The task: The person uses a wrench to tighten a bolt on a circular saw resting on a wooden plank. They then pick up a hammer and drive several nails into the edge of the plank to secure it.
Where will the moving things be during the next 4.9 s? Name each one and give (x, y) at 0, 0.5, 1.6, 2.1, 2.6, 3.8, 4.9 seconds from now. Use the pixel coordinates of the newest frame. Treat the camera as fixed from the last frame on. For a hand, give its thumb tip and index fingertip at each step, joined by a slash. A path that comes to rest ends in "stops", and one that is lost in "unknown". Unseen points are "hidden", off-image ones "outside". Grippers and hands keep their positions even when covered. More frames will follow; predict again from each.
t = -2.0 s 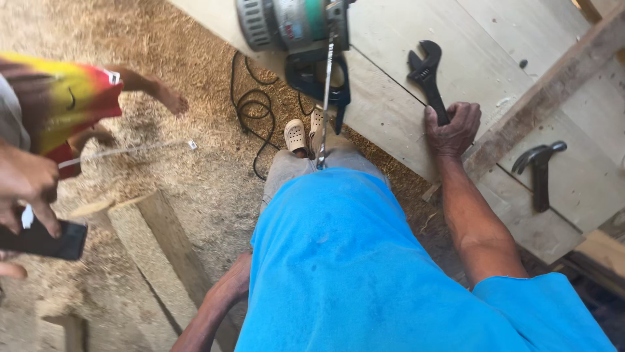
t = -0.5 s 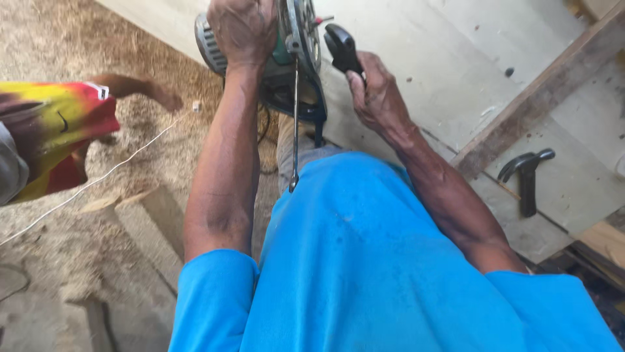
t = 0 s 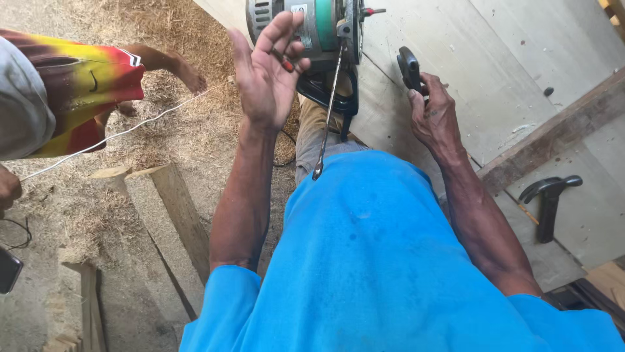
black adjustable wrench: (416, 83) (404, 95) (400, 90) (417, 117) stops
long silver combination wrench: (330, 110) (330, 110) (296, 128) (308, 126) stops
small red router bit: (287, 65) hidden hidden hidden (219, 180) (208, 210) (270, 161)
left hand: (229, 37)/(286, 13) (310, 130)/(302, 100) (289, 156)/(292, 139) (262, 135)/(262, 121) (211, 184)/(210, 172) (217, 214)/(209, 206) (243, 188)/(246, 175)
right hand: (413, 90)/(416, 73) (405, 102)/(410, 94) (397, 107)/(414, 86) (351, 129)/(355, 118) (231, 186)/(231, 177) (201, 220)/(200, 207) (282, 172)/(274, 157)

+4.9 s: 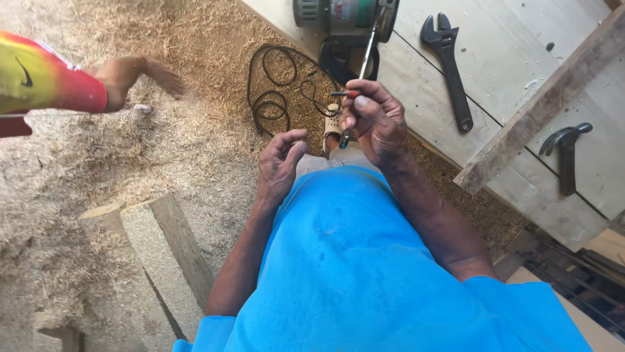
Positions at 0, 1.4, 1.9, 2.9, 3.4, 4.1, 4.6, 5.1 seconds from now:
black adjustable wrench: (450, 73) (449, 51) (442, 65) (395, 74) (389, 67) (393, 78) stops
long silver combination wrench: (363, 73) (363, 73) (354, 69) (364, 64) (365, 68) (368, 82) (364, 84) (363, 87)
left hand: (305, 144)/(305, 132) (346, 74)/(351, 74) (360, 69)/(356, 95) (378, 48)/(371, 84) (379, 50)/(370, 83) (380, 72)/(374, 87) (378, 68)/(378, 84) (380, 50)/(386, 61)
right hand: (360, 103)/(351, 89) (446, 66)/(468, 37) (450, 61)/(448, 65) (407, 26)/(386, 53) (404, 18)/(385, 49) (406, 6)/(388, 50) (413, 4)/(380, 48) (408, 9)/(383, 52)

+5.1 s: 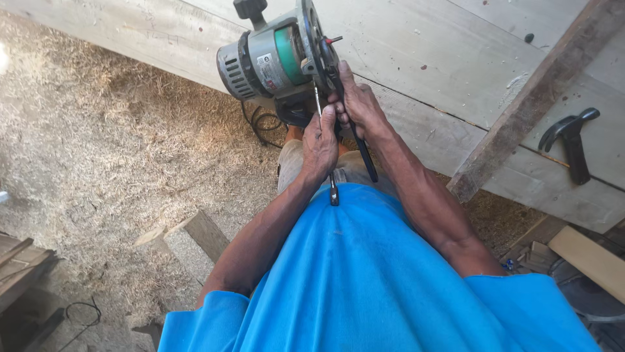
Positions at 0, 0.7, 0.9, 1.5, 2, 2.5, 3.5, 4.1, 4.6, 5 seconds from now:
black adjustable wrench: (352, 122) (345, 109) (340, 113) (338, 114) (342, 123) (341, 111) (396, 154) (356, 106) (354, 107) (339, 98)
long silver combination wrench: (323, 139) (330, 146) (329, 153) (320, 153) (325, 158) (325, 149) (330, 150) (318, 135) (306, 129) (226, 57)
left hand: (328, 108)/(342, 108) (348, 121)/(360, 131) (354, 134)/(360, 139) (354, 141)/(356, 141) (353, 136)/(354, 141) (343, 153)/(342, 168) outside (332, 195)/(349, 188) (336, 182)/(322, 169) (280, 59)/(262, 39)
right hand: (347, 62)/(335, 101) (324, 186)/(360, 139) (322, 185)/(358, 134) (320, 177)/(352, 139) (326, 177)/(356, 152) (339, 152)/(355, 143) (381, 181)/(385, 180) (366, 144)/(369, 137) (363, 148)/(370, 142) (352, 144)/(357, 124)

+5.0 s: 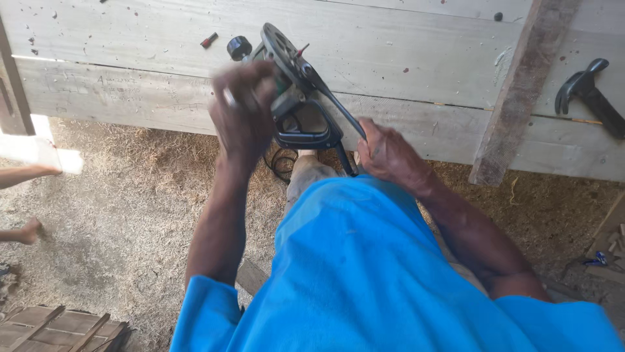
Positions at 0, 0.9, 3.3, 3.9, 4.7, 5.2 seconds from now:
grey and green electric router: (283, 88) (274, 80) (183, 61) (206, 96) (210, 65) (257, 86)
black adjustable wrench: (337, 106) (301, 70) hidden outside outside (326, 15)
long silver combination wrench: (237, 98) (222, 51) outside outside outside (126, 45)
left hand: (272, 78)/(256, 68) (215, 21)/(217, 19) outside outside outside (163, 5)/outside
right hand: (359, 142)/(360, 124) (329, 103)/(332, 94) outside outside outside/(353, 33) (433, 12)/(404, 70)

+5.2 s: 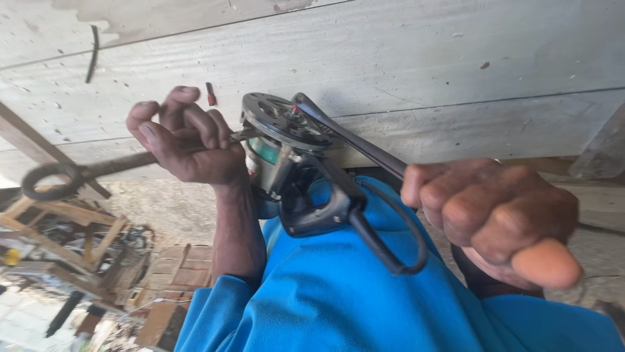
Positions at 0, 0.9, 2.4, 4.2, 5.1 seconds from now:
grey and green electric router: (283, 161) (291, 178) (288, 177) (329, 178) (293, 276)
black adjustable wrench: (361, 145) (342, 182) (352, 159) hidden hidden
long silver combination wrench: (132, 161) (158, 166) (198, 167) (197, 118) (184, 136)
left hand: (145, 134)/(159, 109) (158, 131)/(159, 122) (298, 175)/(298, 119) outside outside/(44, 75)
right hand: (571, 258)/(499, 254) (447, 286)/(453, 249) (438, 219)/(400, 169) (356, 321)/(325, 295) (259, 326)/(285, 294)

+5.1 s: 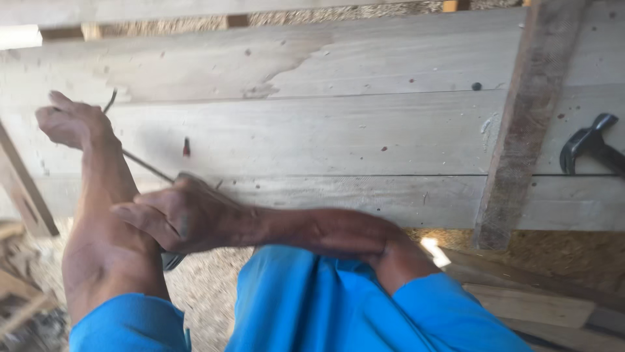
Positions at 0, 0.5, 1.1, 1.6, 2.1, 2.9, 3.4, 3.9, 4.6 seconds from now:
grey and green electric router: (178, 249) (184, 201) (195, 219) (172, 266) (200, 236) (194, 242) (201, 223) (184, 231) (207, 206)
black adjustable wrench: hidden hidden hidden hidden (123, 245) (142, 247) (201, 260) (331, 196) (325, 166)
long silver combination wrench: (140, 163) (155, 183) (167, 199) (167, 196) (167, 193) (153, 195) (147, 189) (135, 191) (135, 191)
left hand: (39, 82)/(58, 104) (85, 208)/(83, 215) (119, 186)/(108, 184) (106, 169)/(90, 167) (108, 202)/(90, 191) (99, 207)/(92, 186) (101, 172)/(73, 171) (90, 224)/(119, 200) (144, 206)/(169, 201)
right hand: (124, 215)/(157, 232) outside outside/(33, 254) outside/(41, 261) outside/(40, 287) (7, 310)/(42, 297) (180, 315)/(198, 312) (392, 236)/(372, 235) (331, 187)/(333, 188)

